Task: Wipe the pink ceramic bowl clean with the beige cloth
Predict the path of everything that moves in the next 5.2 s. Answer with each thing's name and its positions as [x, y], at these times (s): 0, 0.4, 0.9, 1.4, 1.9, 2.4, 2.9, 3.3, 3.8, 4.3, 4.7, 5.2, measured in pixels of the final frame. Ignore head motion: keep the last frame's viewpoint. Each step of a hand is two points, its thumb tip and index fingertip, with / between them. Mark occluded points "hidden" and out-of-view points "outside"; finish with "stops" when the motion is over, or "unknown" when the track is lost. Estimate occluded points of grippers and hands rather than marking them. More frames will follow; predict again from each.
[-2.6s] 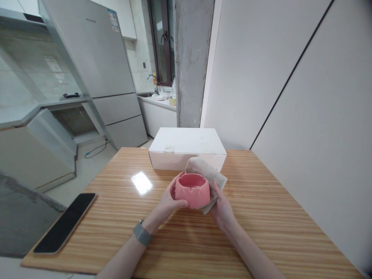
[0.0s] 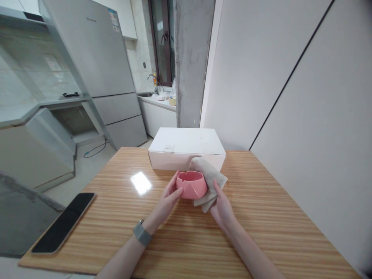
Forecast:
pink ceramic bowl: [191, 184] [187, 186] [183, 186] [187, 184] [187, 188] [180, 183] [188, 186] [186, 187] [182, 183] [188, 186] [186, 185] [180, 182]
beige cloth: [210, 182] [208, 184] [205, 185] [208, 183] [208, 183] [202, 187] [208, 182] [207, 183] [204, 185] [208, 183] [207, 183] [202, 186]
left hand: [182, 187]/[180, 171] [181, 191]/[178, 170] [184, 192]/[175, 169] [178, 186]/[177, 169] [186, 197]/[178, 172] [183, 189]/[169, 169] [184, 192]/[177, 169] [186, 196]/[177, 170] [177, 184]/[171, 167] [184, 195]/[179, 171] [190, 197]/[176, 171] [187, 192]/[170, 170]
right hand: [212, 179]/[206, 175] [210, 180]/[201, 177] [205, 182]/[199, 178] [209, 180]/[202, 176] [208, 181]/[200, 177] [204, 184]/[196, 181] [210, 179]/[202, 176] [208, 181]/[199, 178] [205, 183]/[200, 180] [209, 181]/[201, 177] [207, 181]/[199, 177] [204, 183]/[197, 179]

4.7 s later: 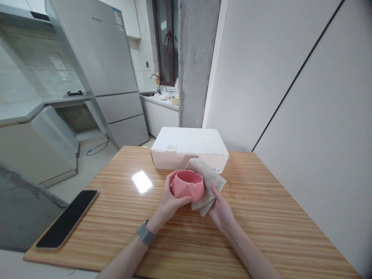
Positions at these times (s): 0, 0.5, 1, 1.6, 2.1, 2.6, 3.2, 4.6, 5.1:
pink ceramic bowl: [188, 185] [183, 182] [188, 183] [187, 185] [182, 179] [193, 192] stops
left hand: [193, 197]/[179, 171] [189, 192]/[172, 169] [183, 187]/[177, 168] [194, 197]/[178, 170] [165, 175]/[180, 171] [190, 201]/[188, 174] [191, 196]/[181, 172] [196, 206]/[184, 172] [190, 192]/[182, 177]
right hand: [210, 181]/[202, 177] [207, 183]/[199, 179] [211, 181]/[204, 177] [209, 183]/[203, 179] [220, 179]/[214, 175] [214, 182]/[207, 178] [210, 185]/[202, 181] [210, 186]/[201, 184] [208, 188]/[200, 184]

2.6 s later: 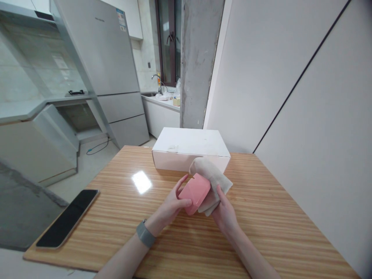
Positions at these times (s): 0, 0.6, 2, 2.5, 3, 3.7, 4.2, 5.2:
left hand: [192, 202]/[189, 175] [193, 197]/[182, 173] [198, 208]/[185, 173] [192, 193]/[183, 178] [196, 202]/[184, 176] [197, 203]/[184, 178] [194, 198]/[183, 176] [196, 198]/[186, 178]
right hand: [216, 183]/[208, 179] [212, 186]/[203, 182] stops

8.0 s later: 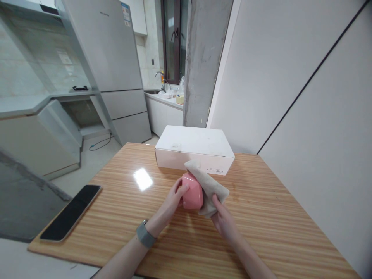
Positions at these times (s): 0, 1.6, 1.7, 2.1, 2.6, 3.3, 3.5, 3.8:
pink ceramic bowl: [192, 191] [191, 192] [191, 192] [191, 190] [192, 191] [189, 192] [184, 194] [184, 197]
beige cloth: [209, 187] [204, 189] [208, 189] [227, 182] [205, 183] [201, 186] [195, 187] [196, 190]
right hand: [212, 193]/[204, 187] [211, 199]/[204, 189] [215, 196]/[206, 189] [234, 183]/[226, 177] [208, 195]/[205, 182] [203, 203]/[200, 185] [205, 210]/[195, 188] [209, 214]/[195, 191]

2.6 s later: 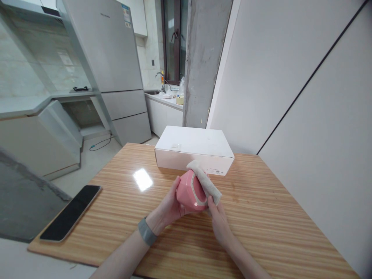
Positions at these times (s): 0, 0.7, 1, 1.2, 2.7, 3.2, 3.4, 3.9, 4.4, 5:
pink ceramic bowl: [192, 191] [188, 192] [184, 195] [184, 197] [192, 191] [186, 196] [183, 197] [185, 186] [190, 189] [203, 197]
beige cloth: [205, 183] [201, 186] [194, 187] [195, 190] hidden [196, 189] [195, 190] [219, 212] [252, 258] [258, 262]
left hand: [180, 177]/[199, 182] [181, 177]/[197, 180] [176, 179]/[196, 184] [178, 177]/[197, 183] [179, 177]/[198, 185] [177, 177]/[197, 185] [175, 177]/[194, 186] [176, 174]/[192, 178] [179, 177]/[193, 181] [201, 188]/[202, 185]
right hand: [208, 195]/[205, 183] [203, 204]/[200, 186] [205, 210]/[195, 188] [209, 214]/[195, 191] unknown

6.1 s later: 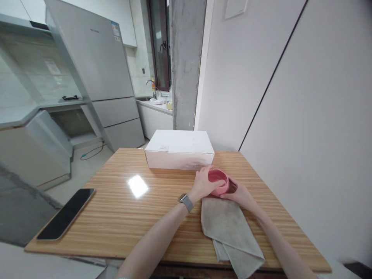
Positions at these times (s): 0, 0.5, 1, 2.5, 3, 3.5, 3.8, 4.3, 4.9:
left hand: [224, 182]/[216, 168] [210, 175]/[209, 167] [176, 181]/[177, 180] [175, 212]/[177, 212] stops
right hand: [221, 195]/[221, 175] [225, 191]/[225, 172] [194, 182]/[193, 181] [176, 210]/[174, 211] stops

